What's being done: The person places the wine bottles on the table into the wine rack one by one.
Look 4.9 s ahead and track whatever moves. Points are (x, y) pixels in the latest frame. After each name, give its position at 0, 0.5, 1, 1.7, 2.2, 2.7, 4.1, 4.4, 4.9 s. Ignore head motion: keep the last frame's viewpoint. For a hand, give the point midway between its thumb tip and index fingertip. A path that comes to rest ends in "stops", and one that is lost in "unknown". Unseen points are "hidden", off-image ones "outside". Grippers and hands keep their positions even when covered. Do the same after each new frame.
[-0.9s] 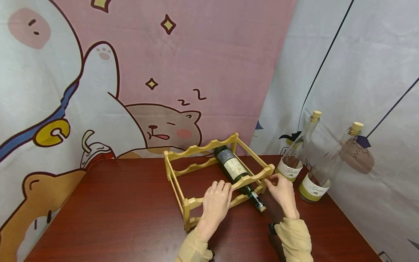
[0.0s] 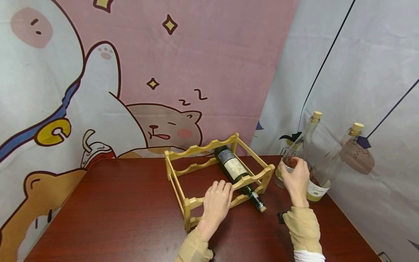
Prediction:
right hand: (291, 161) (304, 149) (311, 138) (311, 127) (308, 124) (306, 124) (308, 129) (309, 130) (309, 134)

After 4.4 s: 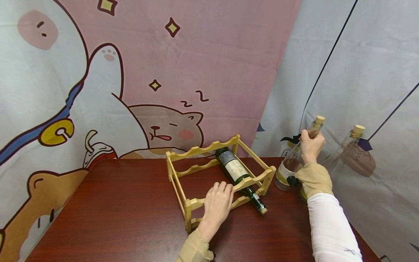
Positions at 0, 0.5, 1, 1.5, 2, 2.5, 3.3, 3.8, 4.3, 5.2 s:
clear glass wine bottle with cork: (297, 156) (298, 158) (299, 160) (300, 164) (303, 169) (304, 172) (311, 177) (316, 180) (322, 186) (318, 195)
right hand: (310, 132) (310, 136) (314, 139) (315, 144) (319, 150) (321, 155) (335, 162) (343, 169) (356, 176) (358, 185)

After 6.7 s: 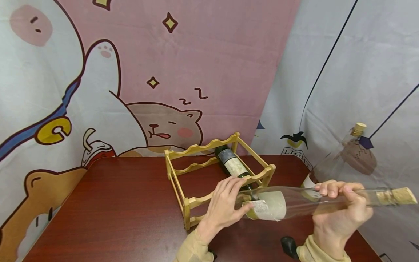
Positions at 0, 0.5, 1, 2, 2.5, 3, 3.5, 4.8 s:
clear glass wine bottle with cork: (308, 202) (306, 204) (304, 206) (303, 207) (300, 204) (296, 200) (290, 196) (288, 201)
left hand: (253, 193) (262, 210) (265, 214) (263, 211) (262, 211) (260, 209) (256, 206) (256, 207)
right hand: (348, 192) (347, 194) (347, 197) (343, 198) (337, 189) (333, 184) (321, 179) (311, 199)

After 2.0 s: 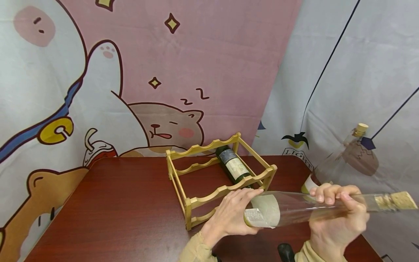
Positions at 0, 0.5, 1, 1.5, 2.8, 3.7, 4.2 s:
clear glass wine bottle with cork: (305, 207) (301, 204) (298, 201) (292, 197) (290, 201) (286, 209) (284, 212)
left hand: (264, 212) (264, 211) (262, 210) (257, 206) (258, 208) (257, 212) (257, 214)
right hand: (345, 198) (339, 190) (335, 185) (323, 179) (313, 199) (299, 209) (301, 215)

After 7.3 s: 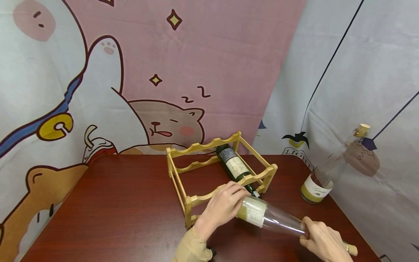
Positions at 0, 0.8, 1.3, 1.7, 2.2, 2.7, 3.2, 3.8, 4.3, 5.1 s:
clear glass wine bottle with cork: (282, 222) (272, 215) (263, 215) (255, 213) (244, 207) (237, 202) (233, 198) (228, 190) (225, 187) (223, 184)
left hand: (250, 197) (233, 187) stops
right hand: (307, 237) (296, 235) (285, 233) (277, 231) (267, 229) (257, 225) (251, 222) (244, 214) (240, 210) (235, 204)

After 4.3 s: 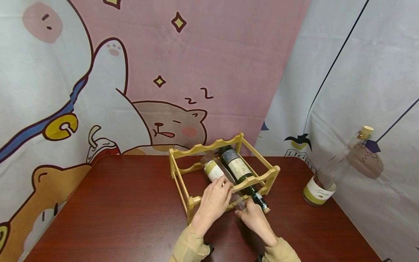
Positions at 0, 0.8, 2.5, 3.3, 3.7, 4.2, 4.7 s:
right hand: (243, 212) (237, 205) (233, 199) (234, 201) stops

